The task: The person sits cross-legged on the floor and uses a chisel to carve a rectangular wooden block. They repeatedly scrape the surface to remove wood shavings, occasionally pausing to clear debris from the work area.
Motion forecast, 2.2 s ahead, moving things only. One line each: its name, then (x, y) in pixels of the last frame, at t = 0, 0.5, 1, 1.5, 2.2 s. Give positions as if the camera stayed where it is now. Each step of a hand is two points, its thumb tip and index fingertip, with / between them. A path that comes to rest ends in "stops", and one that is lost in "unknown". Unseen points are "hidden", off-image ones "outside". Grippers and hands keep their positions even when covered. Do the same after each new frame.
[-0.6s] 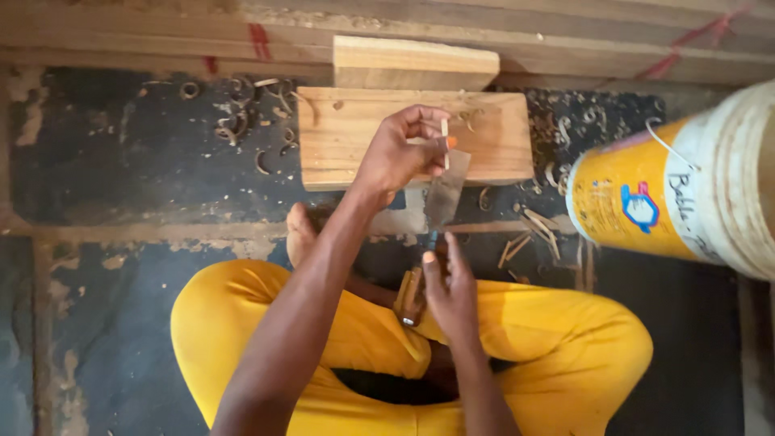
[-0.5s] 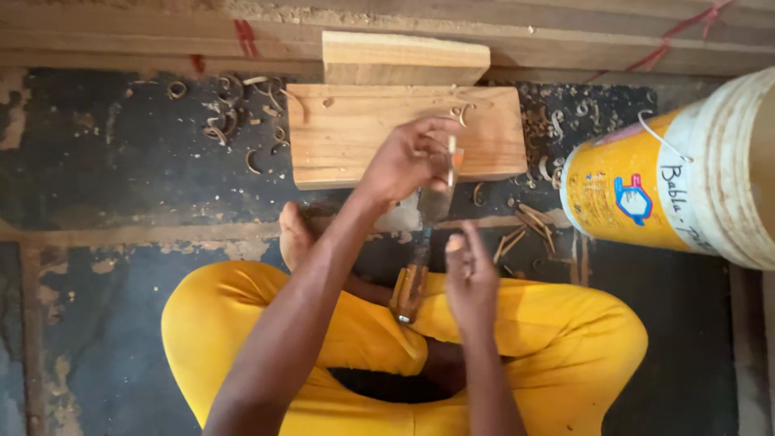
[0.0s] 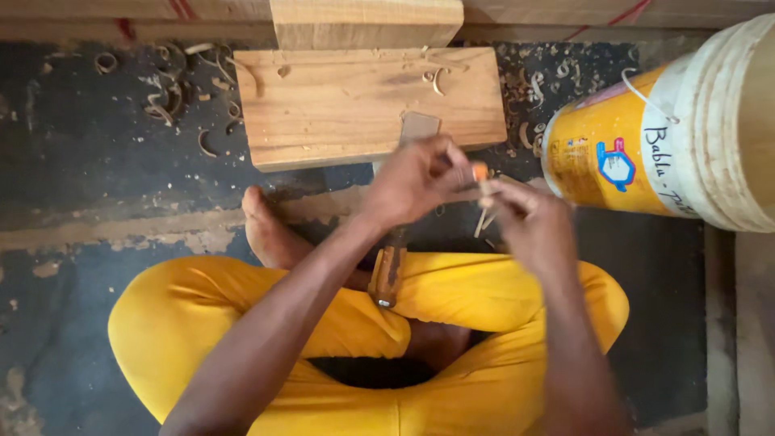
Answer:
left hand: (469, 170)/(460, 170) (423, 120)/(424, 113) (416, 119)/(417, 114) (421, 130)/(420, 114) (423, 157)/(425, 134)
right hand: (492, 205)/(493, 189) (501, 224)/(498, 211) (508, 221)/(495, 197) (501, 218)/(493, 206) (498, 228)/(486, 215)

